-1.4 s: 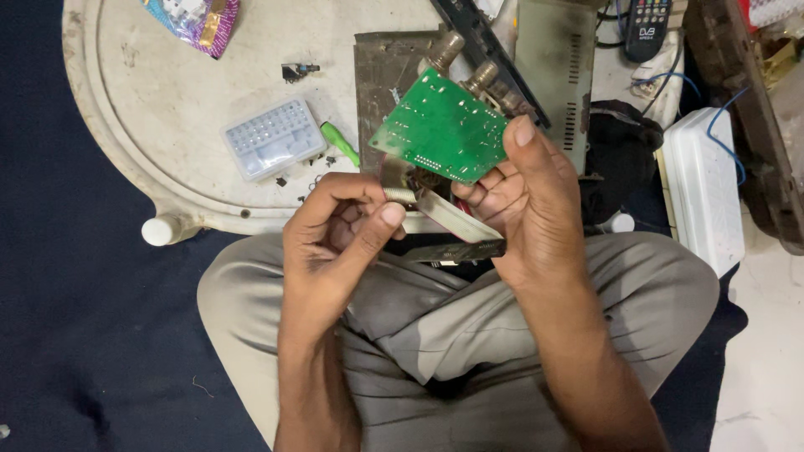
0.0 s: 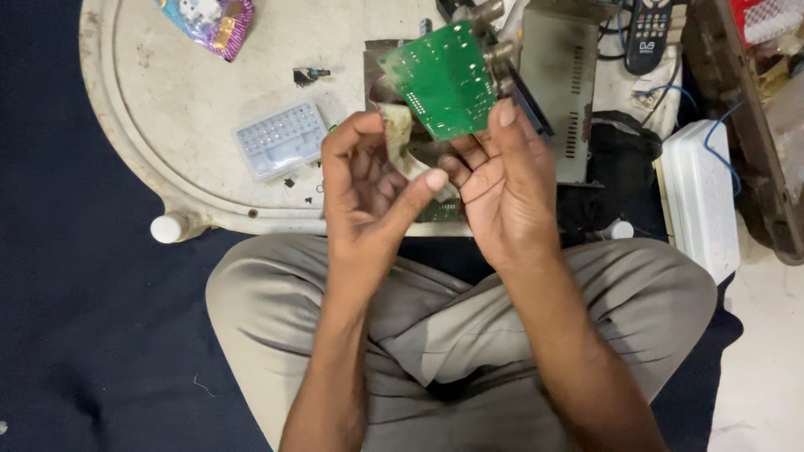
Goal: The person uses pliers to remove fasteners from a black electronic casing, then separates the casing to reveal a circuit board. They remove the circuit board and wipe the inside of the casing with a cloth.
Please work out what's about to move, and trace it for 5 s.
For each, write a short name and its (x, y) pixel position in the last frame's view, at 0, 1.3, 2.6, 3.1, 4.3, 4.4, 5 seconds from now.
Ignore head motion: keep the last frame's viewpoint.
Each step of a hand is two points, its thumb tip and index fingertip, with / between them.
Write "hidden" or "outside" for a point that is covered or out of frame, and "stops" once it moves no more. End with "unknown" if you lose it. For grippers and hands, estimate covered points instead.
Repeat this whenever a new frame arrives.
green circuit board assembly with ribbon cable: (440, 90) (263, 123) (269, 148) stops
dusty metal casing base tray: (381, 78) (381, 78) (413, 122) (412, 94) (419, 89) (417, 90) (417, 95)
left hand: (437, 180)/(382, 127) (276, 136)/(228, 146) (391, 189)/(363, 159) (374, 182)/(361, 143) (351, 189)/(334, 140) (351, 190)/(335, 142) (381, 183)/(333, 139)
right hand: (511, 113)/(485, 97) (372, 190)/(359, 140) (457, 169)/(464, 153) (477, 149)/(481, 121) (492, 171)/(516, 137) (493, 171)/(517, 137) (485, 161)/(503, 131)

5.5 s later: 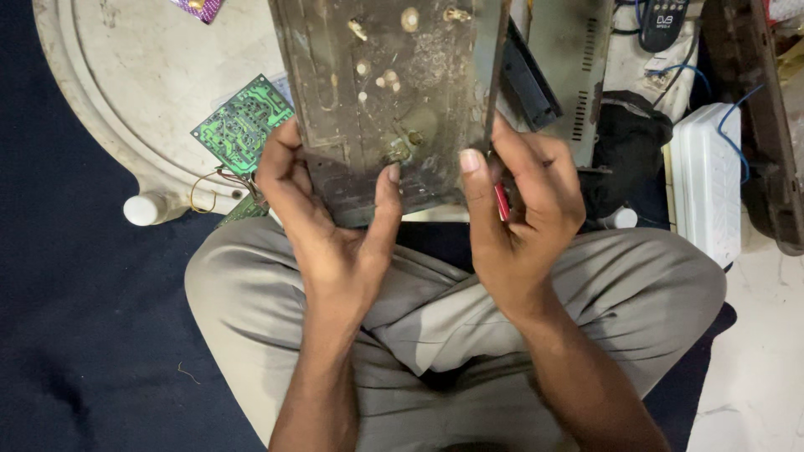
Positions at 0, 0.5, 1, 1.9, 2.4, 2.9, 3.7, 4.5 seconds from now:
dusty metal casing base tray: (389, 83) (395, 79) (392, 82) (389, 76) (386, 71) (390, 69) (415, 27) (412, 36)
left hand: (395, 177)/(297, 132) (387, 186)/(295, 144) (383, 186)/(284, 149) (347, 196)/(297, 162) (349, 197)/(295, 159) (360, 190)/(302, 147) (349, 164)/(319, 118) (373, 146)/(334, 95)
right hand: (468, 158)/(491, 119) (480, 169)/(507, 134) (482, 175)/(513, 136) (491, 168)/(514, 124) (487, 161)/(506, 119) (479, 159)/(502, 122) (478, 162)/(505, 121) (478, 131)/(495, 84)

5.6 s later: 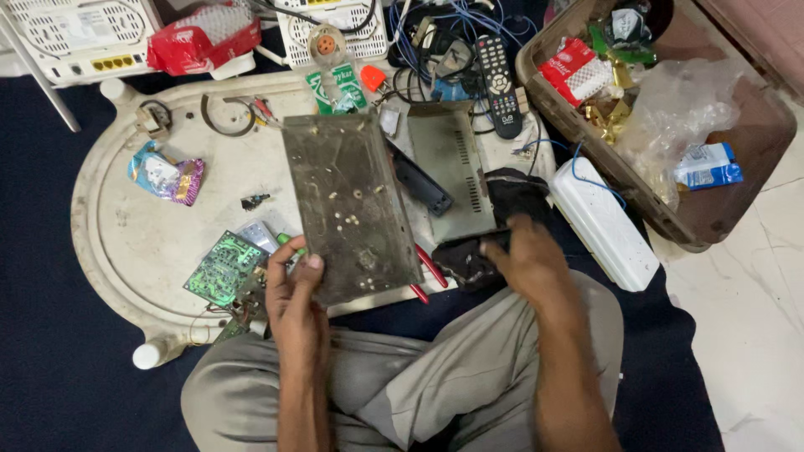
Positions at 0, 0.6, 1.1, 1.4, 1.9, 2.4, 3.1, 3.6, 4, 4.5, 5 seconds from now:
dusty metal casing base tray: (349, 207) (359, 209) (371, 210) (356, 207) (363, 204) (343, 197) (320, 184) (300, 185) (284, 190) (298, 195) (313, 182)
black cloth: (509, 213) (501, 219) (459, 221) (415, 226) (419, 234) (405, 276) (371, 255) (398, 243) (457, 218) (418, 223) (319, 245)
left hand: (315, 265)/(306, 244) (320, 263)/(311, 241) (329, 266)/(322, 242) (324, 267)/(318, 243) (325, 275)/(315, 248) (311, 263)/(303, 241) (288, 268)/(279, 251) (279, 271)/(267, 254) (270, 272)/(259, 255) (282, 274)/(269, 259) (289, 277)/(279, 261)
right hand: (483, 246)/(507, 224) (489, 227)/(505, 221) (477, 220)/(483, 199) (409, 269)/(408, 215) (405, 244)/(401, 214) (426, 297)/(460, 251) (395, 286)/(399, 246) (439, 246)/(447, 206) (497, 207)/(522, 180) (452, 255)/(461, 195) (368, 261)/(377, 232)

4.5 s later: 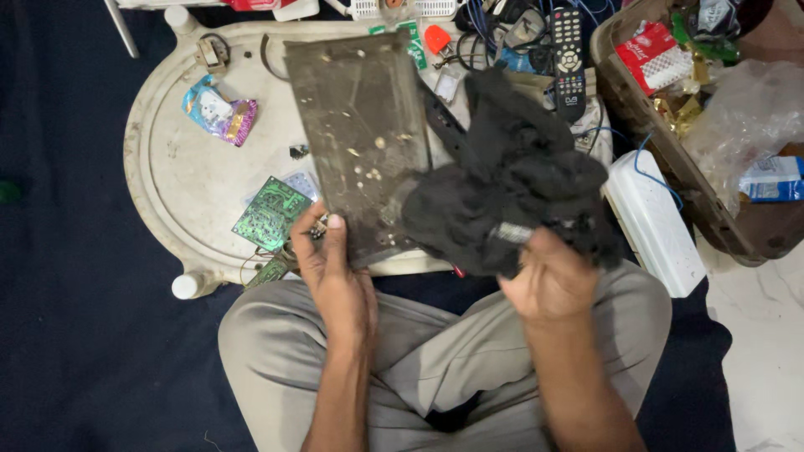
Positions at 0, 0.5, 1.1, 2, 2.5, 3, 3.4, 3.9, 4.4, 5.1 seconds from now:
dusty metal casing base tray: (362, 144) (380, 133) (390, 146) (418, 153) (423, 163) (422, 165) (429, 161) (462, 136) (489, 131) (498, 132)
black cloth: (509, 182) (402, 189) (412, 183) (443, 205) (446, 212) (456, 238) (449, 255) (433, 231) (387, 218) (483, 226)
left hand: (335, 223)/(323, 206) (342, 228)/(334, 210) (435, 238)/(421, 192) (457, 252)/(462, 203) (461, 255)/(459, 212) (455, 271)/(464, 230) (456, 278)/(467, 248) (435, 260)/(438, 227) (370, 249)/(370, 200) (474, 268)/(478, 222)
right hand: (525, 227)/(544, 165) (432, 221)/(453, 189) (438, 212)/(445, 173) (483, 188)/(461, 159) (482, 193)/(460, 167) (486, 191)/(462, 159) (497, 190)/(473, 155) (508, 191)/(501, 150) (519, 202)/(529, 154) (533, 199)/(525, 157)

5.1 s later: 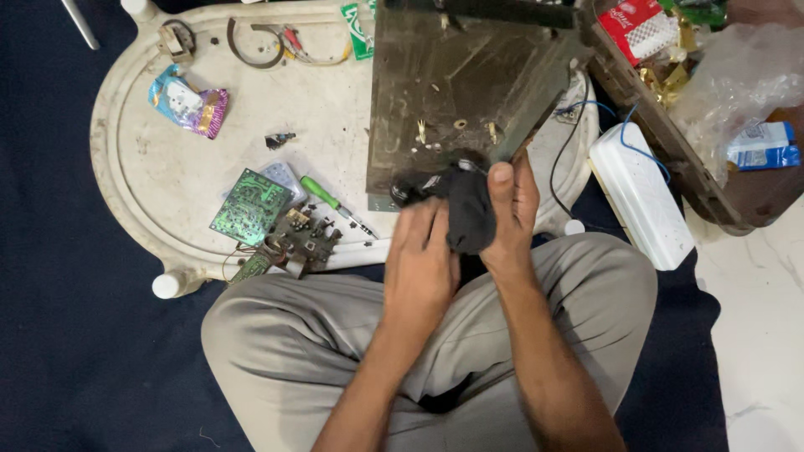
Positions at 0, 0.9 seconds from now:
dusty metal casing base tray: (462, 100) (485, 107)
right hand: (501, 169)/(493, 126) (519, 172)/(505, 141)

